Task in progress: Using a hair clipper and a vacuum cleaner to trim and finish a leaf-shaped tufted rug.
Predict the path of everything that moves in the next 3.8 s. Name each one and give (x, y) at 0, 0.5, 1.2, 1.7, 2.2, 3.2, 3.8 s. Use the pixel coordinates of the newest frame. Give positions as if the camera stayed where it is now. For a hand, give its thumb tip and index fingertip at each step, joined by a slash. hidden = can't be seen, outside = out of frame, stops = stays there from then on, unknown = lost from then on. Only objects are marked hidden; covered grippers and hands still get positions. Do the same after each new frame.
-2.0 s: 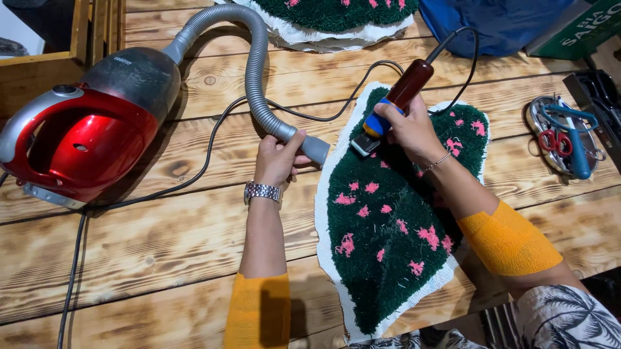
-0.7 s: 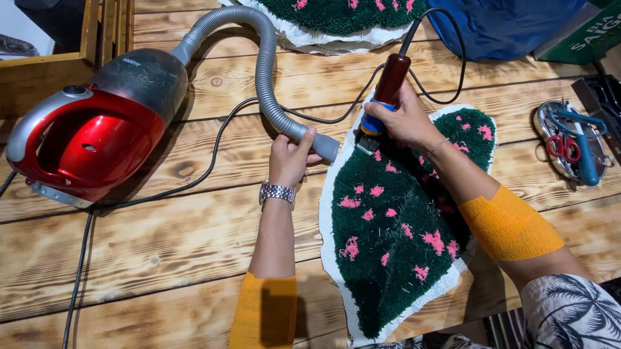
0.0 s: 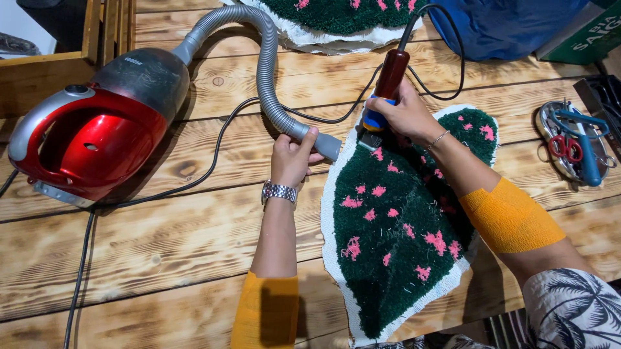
maroon and blue hair clipper: (385, 97) (379, 102) (373, 102) (373, 100) (368, 108) (363, 113) (364, 113)
right hand: (369, 102)/(376, 87) (364, 106)/(370, 94) (359, 109)/(365, 96) (360, 106)/(365, 93) (354, 112)/(360, 104) (349, 117)/(356, 107) (349, 118)/(357, 106)

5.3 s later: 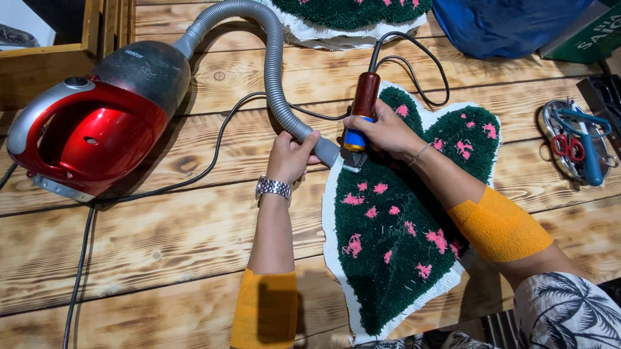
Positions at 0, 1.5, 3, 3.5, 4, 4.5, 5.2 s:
maroon and blue hair clipper: (361, 119) (357, 121) (350, 132) (353, 127) (352, 132) (353, 136) (408, 124)
right hand: (346, 121)/(354, 112) (343, 126)/(348, 112) (336, 141)/(336, 121) (339, 136)/(341, 120) (340, 142)/(340, 126) (342, 144)/(344, 130) (402, 125)/(402, 113)

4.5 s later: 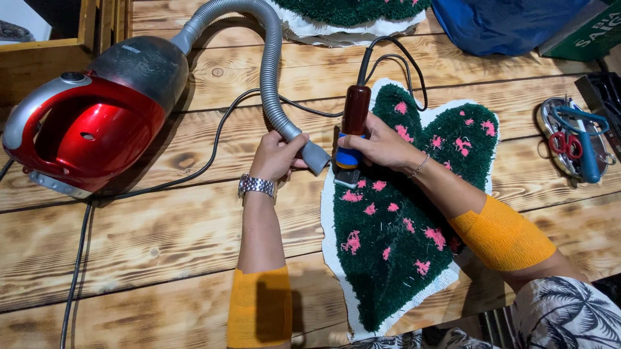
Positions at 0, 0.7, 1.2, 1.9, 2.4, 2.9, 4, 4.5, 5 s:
maroon and blue hair clipper: (352, 133) (408, 120) (398, 129) (399, 135) (412, 138) (406, 144) (412, 146) (404, 147) (419, 161)
left hand: (308, 134)/(301, 140) (312, 130)/(305, 137) (315, 131)/(309, 136) (314, 131)/(307, 136) (315, 133)/(308, 137) (316, 133)/(309, 137) (324, 144)/(320, 145) stops
right hand: (341, 140)/(343, 127) (401, 122)/(402, 110) (388, 131)/(391, 117) (392, 138)/(400, 126) (403, 140)/(414, 126) (396, 145)/(404, 134) (400, 146)/(412, 139) (389, 147)/(401, 141) (402, 157)/(422, 148)

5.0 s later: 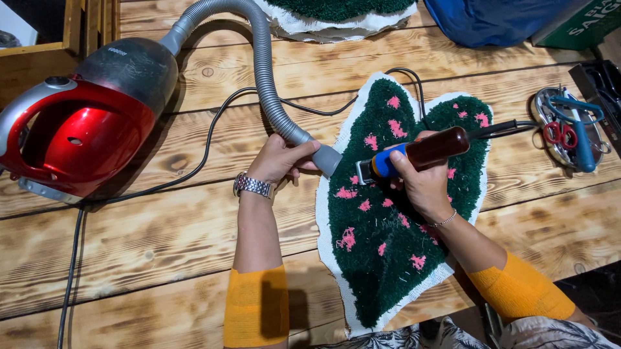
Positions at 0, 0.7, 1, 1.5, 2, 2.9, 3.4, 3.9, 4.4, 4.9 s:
maroon and blue hair clipper: (411, 156) (406, 154) (401, 150) (405, 146) (403, 142) (401, 146) (405, 128) (391, 124) (381, 127) (385, 125)
left hand: (317, 144)/(312, 144) (317, 143)/(313, 145) (317, 143)/(312, 143) (327, 135)/(323, 137) (336, 138)/(324, 134) (324, 138)/(315, 138) (321, 138)/(309, 138) stops
right hand: (394, 153)/(414, 142) (391, 152)/(412, 140) (386, 150)/(406, 136) (387, 142)/(410, 133) (379, 140)/(408, 130) (383, 150)/(403, 132) (391, 131)/(405, 118) (382, 123)/(386, 117) (373, 125)/(376, 117) (373, 125)/(377, 117)

